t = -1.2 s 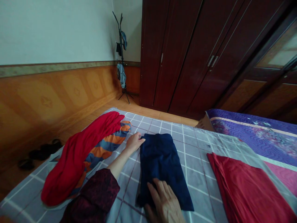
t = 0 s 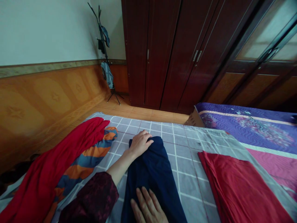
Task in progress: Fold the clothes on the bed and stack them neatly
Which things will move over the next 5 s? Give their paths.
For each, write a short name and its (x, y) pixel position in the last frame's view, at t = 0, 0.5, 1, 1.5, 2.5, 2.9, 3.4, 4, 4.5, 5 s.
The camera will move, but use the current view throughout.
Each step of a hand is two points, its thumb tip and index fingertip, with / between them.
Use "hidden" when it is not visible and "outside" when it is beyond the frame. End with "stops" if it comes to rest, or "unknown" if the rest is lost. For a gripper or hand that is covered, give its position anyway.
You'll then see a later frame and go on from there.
navy blue garment: (151, 177) (151, 177) (153, 177) (153, 176) (150, 176) (151, 177) (152, 176) (149, 202) (150, 196) (150, 196)
left hand: (152, 141)/(153, 138) (162, 141)/(161, 141) (163, 138)/(163, 139) (135, 152)/(137, 151) (123, 220)/(134, 214) outside/(138, 215) (127, 222)/(141, 210) (131, 189)/(136, 177) (132, 155)/(133, 154) (135, 149)/(137, 146)
right hand: (137, 211)/(131, 202) (132, 214)/(131, 207) outside/(130, 208) outside/(134, 216) (182, 212)/(170, 201) (186, 217)/(178, 205) (188, 217)/(175, 203) (174, 212)/(167, 199) (163, 157)/(163, 157) (164, 155)/(165, 148)

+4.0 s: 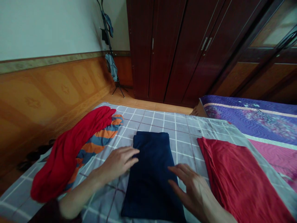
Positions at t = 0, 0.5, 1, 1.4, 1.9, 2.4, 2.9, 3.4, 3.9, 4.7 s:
left hand: (137, 160)/(141, 152) (137, 138)/(138, 137) (140, 133)/(141, 130) (156, 169)/(155, 147) (161, 169)/(156, 136) (157, 160)/(154, 136) (156, 152)/(152, 136) (149, 192)/(151, 159) (146, 196)/(149, 159) (146, 199)/(153, 166)
right hand: (171, 176)/(167, 168) (165, 140)/(165, 140) (166, 137)/(167, 132) (155, 147)/(153, 139) (156, 147)/(155, 135) (154, 148)/(158, 135) (158, 143)/(161, 135) (152, 150)/(153, 139) (150, 173)/(150, 154) (156, 215)/(152, 184)

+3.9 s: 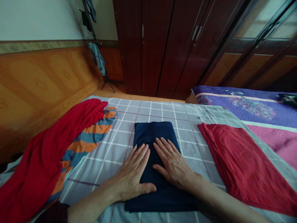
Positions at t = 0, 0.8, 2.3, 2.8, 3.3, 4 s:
navy blue garment: (156, 162) (156, 162) (156, 162) (158, 162) (160, 161) outside
left hand: (155, 192)/(153, 150) (155, 195)/(159, 158) (158, 129)/(155, 120) (159, 130)/(155, 128) (166, 131)/(163, 127) (259, 122)/(241, 116)
right hand: (155, 165)/(153, 145) (168, 211)/(160, 177) unknown

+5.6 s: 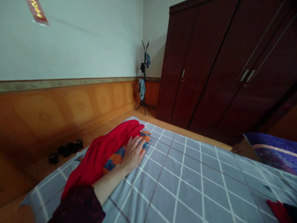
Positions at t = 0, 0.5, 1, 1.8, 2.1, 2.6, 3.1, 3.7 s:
red printed T-shirt: (100, 152) (98, 152) (142, 173) (167, 178) (169, 187) (165, 187) hidden outside
left hand: (142, 149)/(145, 140) (127, 136)/(127, 136) (172, 206)/(182, 203) (166, 187)/(161, 193) (161, 175)/(159, 161) (154, 154)/(153, 156) (113, 107)/(115, 104) (113, 192)/(122, 181)

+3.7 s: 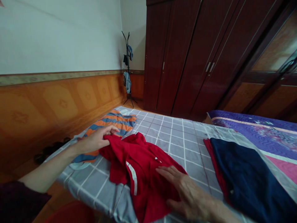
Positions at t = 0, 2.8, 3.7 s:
red printed T-shirt: (144, 170) (189, 97) (170, 146)
left hand: (113, 140)/(117, 135) (129, 72)/(129, 75) (133, 136)/(134, 138)
right hand: (174, 204)/(157, 174) (282, 145)/(273, 146) (198, 187)/(204, 195)

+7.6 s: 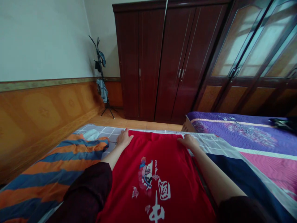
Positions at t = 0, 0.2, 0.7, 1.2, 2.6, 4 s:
left hand: (132, 135)/(128, 131) (130, 132)/(129, 133) (128, 130)/(128, 131) (123, 128)/(122, 129) (123, 134)/(124, 133) (122, 127)/(123, 127)
right hand: (179, 139)/(183, 139) (179, 136)/(181, 138) (180, 134)/(180, 135) (180, 133)/(180, 134) (179, 134)/(182, 136) (175, 131)/(177, 132)

